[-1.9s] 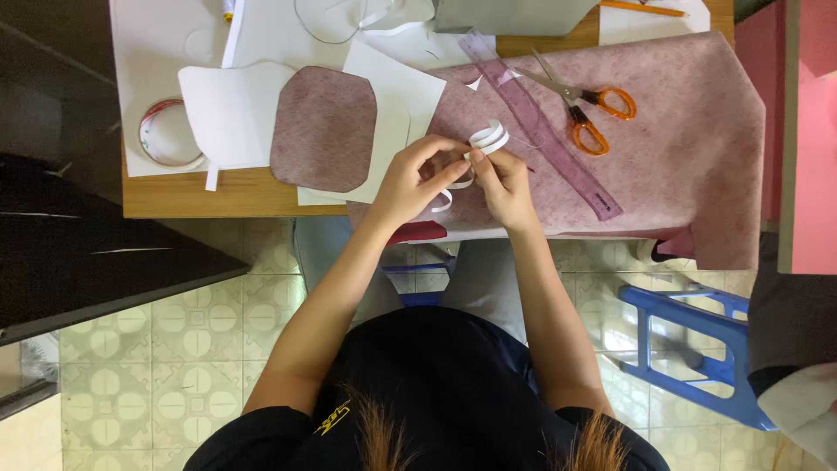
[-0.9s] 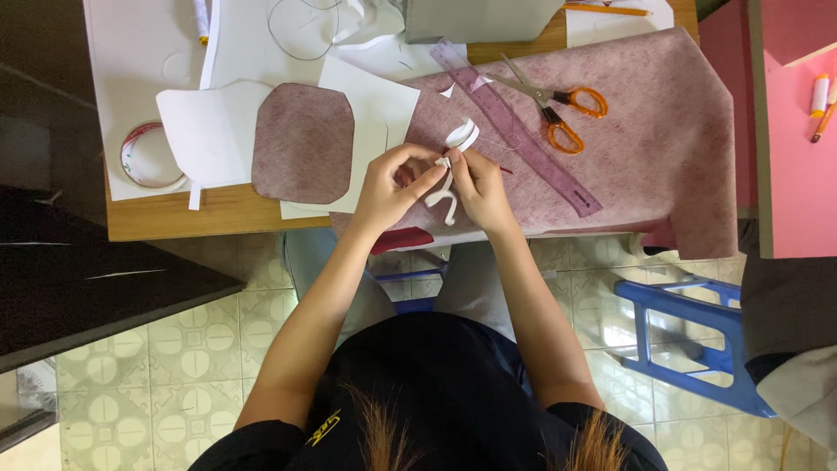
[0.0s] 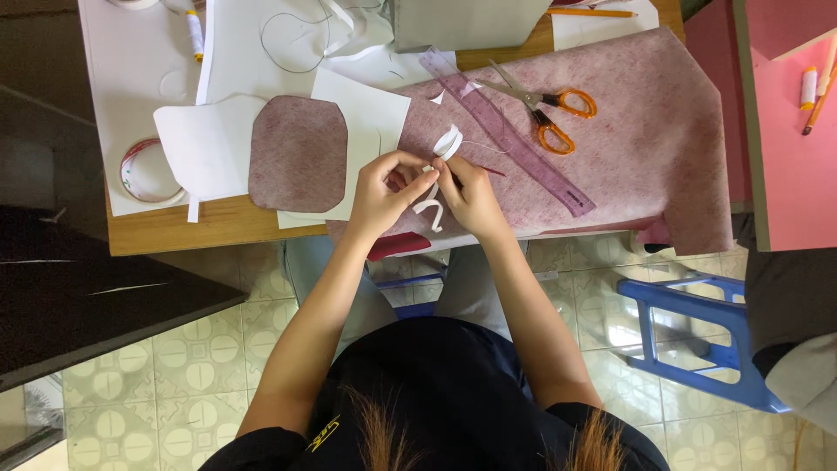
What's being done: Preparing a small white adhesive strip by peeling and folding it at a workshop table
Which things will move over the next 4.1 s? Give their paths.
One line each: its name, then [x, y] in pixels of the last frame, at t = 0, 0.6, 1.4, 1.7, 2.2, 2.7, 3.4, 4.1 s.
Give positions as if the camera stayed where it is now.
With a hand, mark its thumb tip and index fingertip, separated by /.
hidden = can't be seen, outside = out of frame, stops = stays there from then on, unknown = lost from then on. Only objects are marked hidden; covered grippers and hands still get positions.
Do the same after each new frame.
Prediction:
right hand: [439, 166]/[443, 183] [439, 164]/[433, 169] [435, 163]/[435, 162] [436, 166]/[436, 163] [437, 166]/[436, 165] [437, 165]/[435, 165] [431, 170]/[428, 161] [433, 172]/[427, 167]

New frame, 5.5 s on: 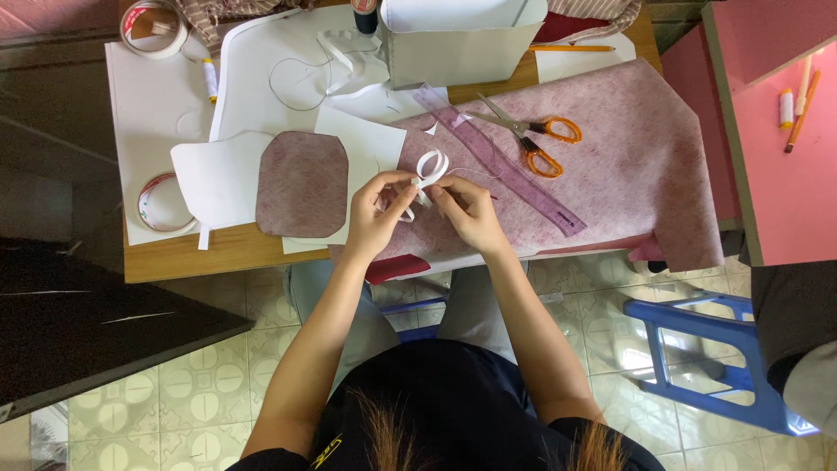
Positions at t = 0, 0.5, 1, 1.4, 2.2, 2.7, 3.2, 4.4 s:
left hand: [417, 188]/[415, 176] [423, 192]/[419, 179] [425, 195]/[423, 181] [425, 198]/[422, 185] [424, 202]/[421, 187] [420, 204]/[417, 188] [430, 202]/[424, 186] [420, 189]/[413, 198]
right hand: [435, 189]/[426, 192] [423, 208]/[425, 196] [421, 207]/[422, 196] [423, 207]/[427, 199] [419, 204]/[424, 196] [426, 197]/[424, 190] [419, 201]/[423, 188] [426, 199]/[427, 204]

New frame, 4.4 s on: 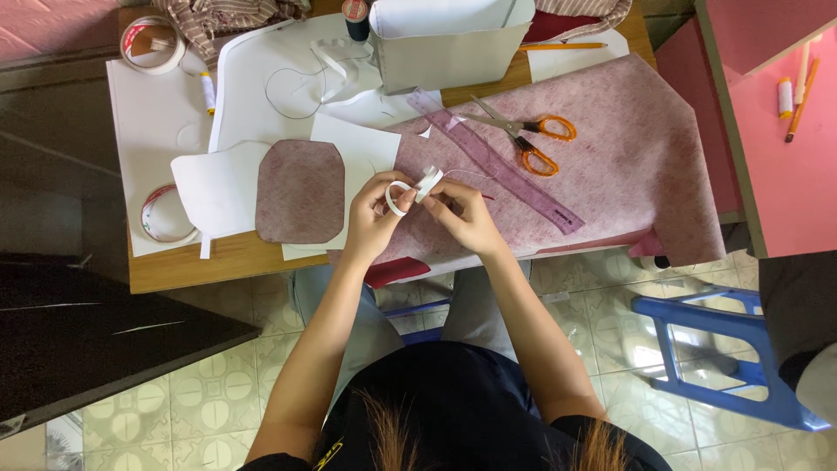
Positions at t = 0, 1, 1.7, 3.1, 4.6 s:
left hand: [415, 192]/[409, 200] [422, 197]/[414, 204] [418, 194]/[410, 200] [410, 187]/[412, 185] [412, 187]/[411, 180]
right hand: [422, 201]/[423, 206] [424, 197]/[427, 210] [425, 192]/[423, 204] [423, 197]/[421, 187] [426, 205]/[415, 199]

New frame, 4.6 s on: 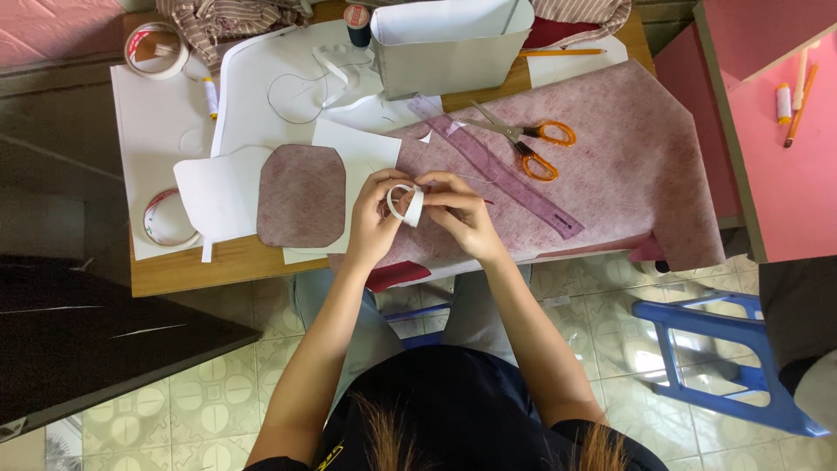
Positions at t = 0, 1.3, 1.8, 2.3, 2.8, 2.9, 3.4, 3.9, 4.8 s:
curled white adhesive strip: [409, 204] [423, 194] [422, 203] [415, 212] [417, 213] [417, 213] [417, 216] [417, 216] [408, 212]
left hand: [413, 192]/[412, 185] [418, 199]/[420, 191] [421, 203]/[420, 192] [419, 199]/[418, 191] [415, 200]/[418, 195] [417, 198]/[420, 192] [426, 206]/[425, 192] [424, 205]/[421, 194] [415, 198]/[414, 196]
right hand: [427, 210]/[416, 204] [433, 200]/[424, 196] [424, 200]/[423, 182] [416, 211]/[417, 182] [414, 213]/[414, 192] [413, 212]/[416, 190] [420, 211]/[424, 193] [417, 213]/[419, 191] [420, 209]/[417, 195]

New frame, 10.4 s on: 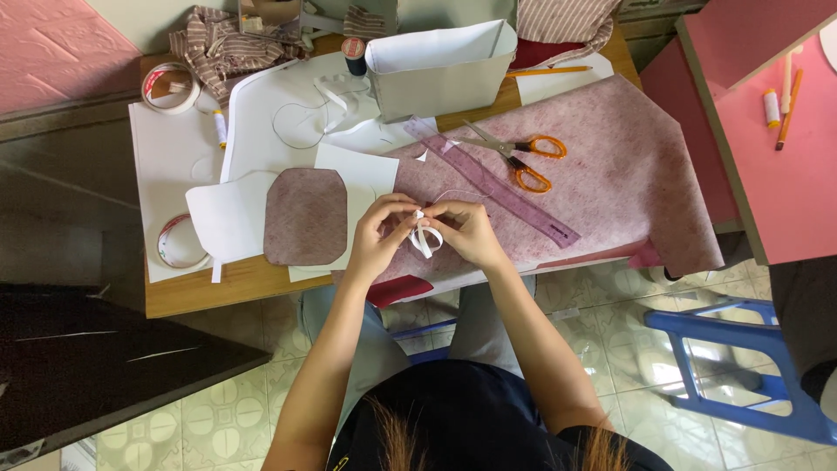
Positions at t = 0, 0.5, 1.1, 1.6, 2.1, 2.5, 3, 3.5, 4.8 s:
curled white adhesive strip: [422, 235] [419, 235] [420, 232] [418, 233] [410, 219] [412, 217] [412, 224] [414, 215] [417, 229]
left hand: [419, 218]/[419, 208] [415, 215]/[418, 206] [415, 212]/[418, 203] [412, 210]/[417, 205] [397, 203]/[402, 197] [395, 204]/[402, 198] [386, 204]/[394, 197] [390, 205]/[397, 197] [417, 213]/[417, 199]
right hand: [421, 223]/[417, 213] [420, 224]/[415, 211] [419, 220]/[416, 209] [417, 221]/[415, 209] [414, 229]/[414, 209] [423, 227]/[420, 216] [434, 216]/[440, 228] [494, 182]/[489, 165] [420, 212]/[420, 205]

